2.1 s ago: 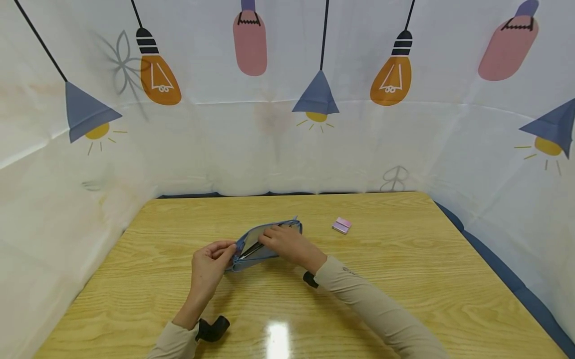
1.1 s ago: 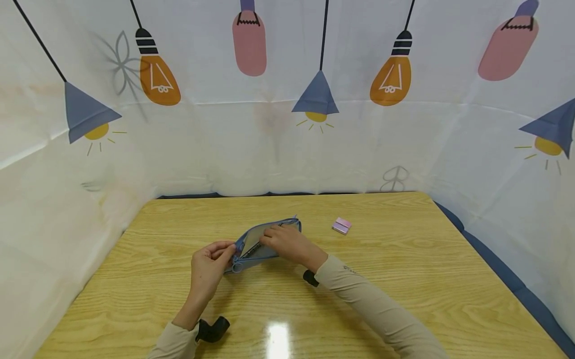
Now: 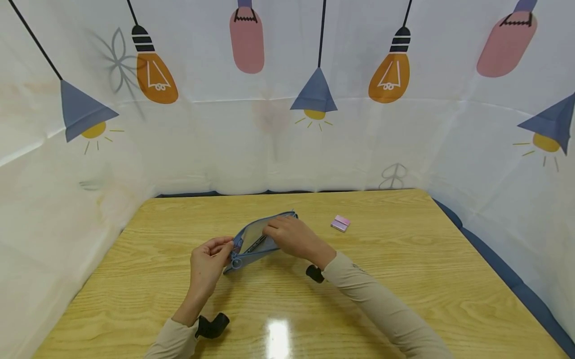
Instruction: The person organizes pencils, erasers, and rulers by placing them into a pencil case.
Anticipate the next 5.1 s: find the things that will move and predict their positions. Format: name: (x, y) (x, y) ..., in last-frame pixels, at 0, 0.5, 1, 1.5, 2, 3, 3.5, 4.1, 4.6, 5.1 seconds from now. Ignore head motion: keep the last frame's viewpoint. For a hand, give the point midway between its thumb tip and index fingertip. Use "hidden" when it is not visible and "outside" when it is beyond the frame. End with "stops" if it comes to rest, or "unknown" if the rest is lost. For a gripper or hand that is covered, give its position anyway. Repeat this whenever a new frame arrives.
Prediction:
right hand: (266, 236) (269, 235) (273, 230) (280, 226) (288, 223) (315, 210) (328, 206) (337, 208) (341, 212) (343, 218)

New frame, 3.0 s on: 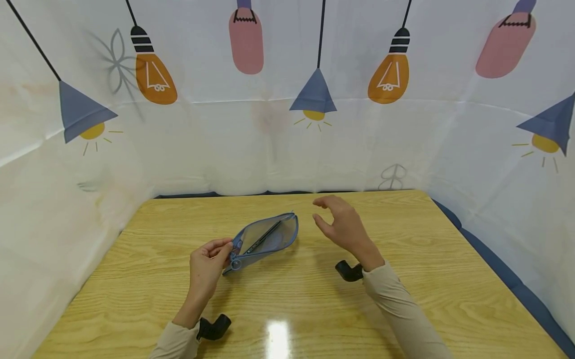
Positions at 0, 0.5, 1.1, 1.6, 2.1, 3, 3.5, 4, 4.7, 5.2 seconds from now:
right hand: (314, 211) (327, 207) (337, 209) (340, 213) (342, 219) (346, 229) stops

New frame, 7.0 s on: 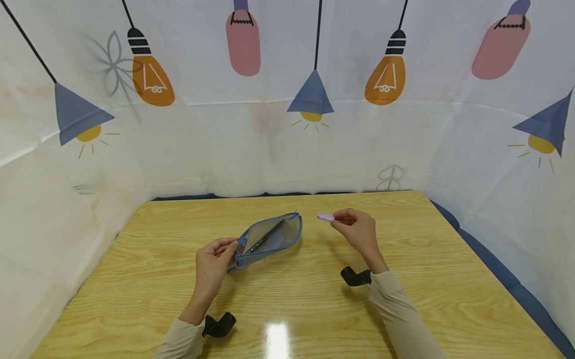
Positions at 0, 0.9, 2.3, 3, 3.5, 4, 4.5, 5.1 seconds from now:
purple eraser: (326, 217) (307, 218) (282, 235) (278, 238) (278, 239) (278, 239) (273, 239) (273, 239)
right hand: (333, 221) (315, 223) (288, 239) (282, 243) stops

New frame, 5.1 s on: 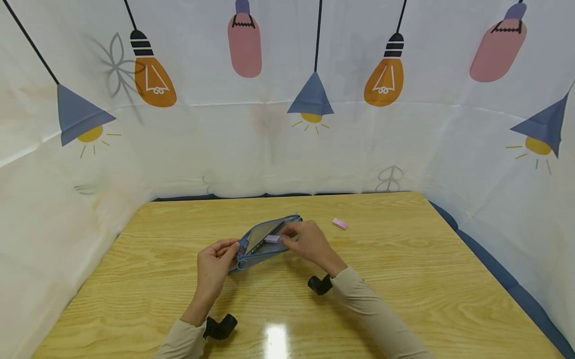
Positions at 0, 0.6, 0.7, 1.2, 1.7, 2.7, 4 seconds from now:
right hand: (281, 240) (282, 241) (282, 241) (287, 235) (295, 228) (316, 212) (341, 213)

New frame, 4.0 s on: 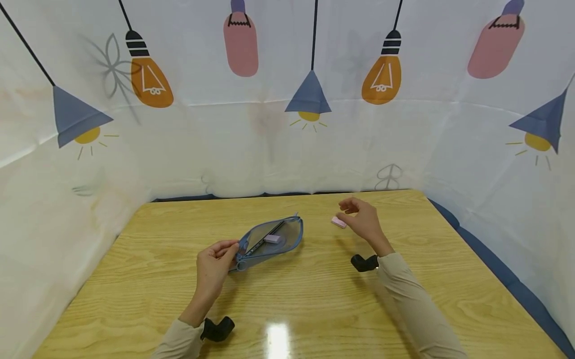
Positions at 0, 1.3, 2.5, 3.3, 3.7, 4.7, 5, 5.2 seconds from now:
pink eraser: (339, 222) (339, 222) (339, 222) (339, 220) (336, 217) (310, 224) (301, 228) (296, 231)
right hand: (340, 212) (346, 223) (346, 227) (346, 224) (342, 223) (318, 229) (308, 233) (303, 236)

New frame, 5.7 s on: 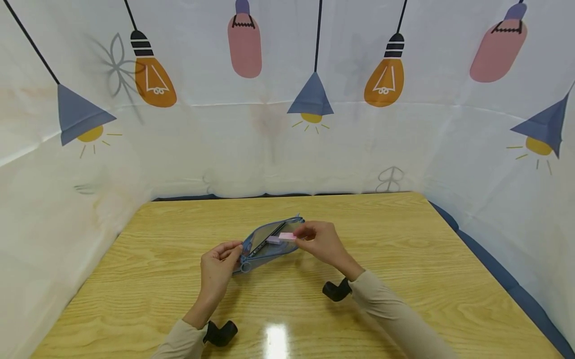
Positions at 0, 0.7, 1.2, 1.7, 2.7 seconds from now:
pink eraser: (287, 236) (277, 242) (274, 243) stops
right hand: (294, 241) (283, 245) (279, 248) (277, 248) (288, 239)

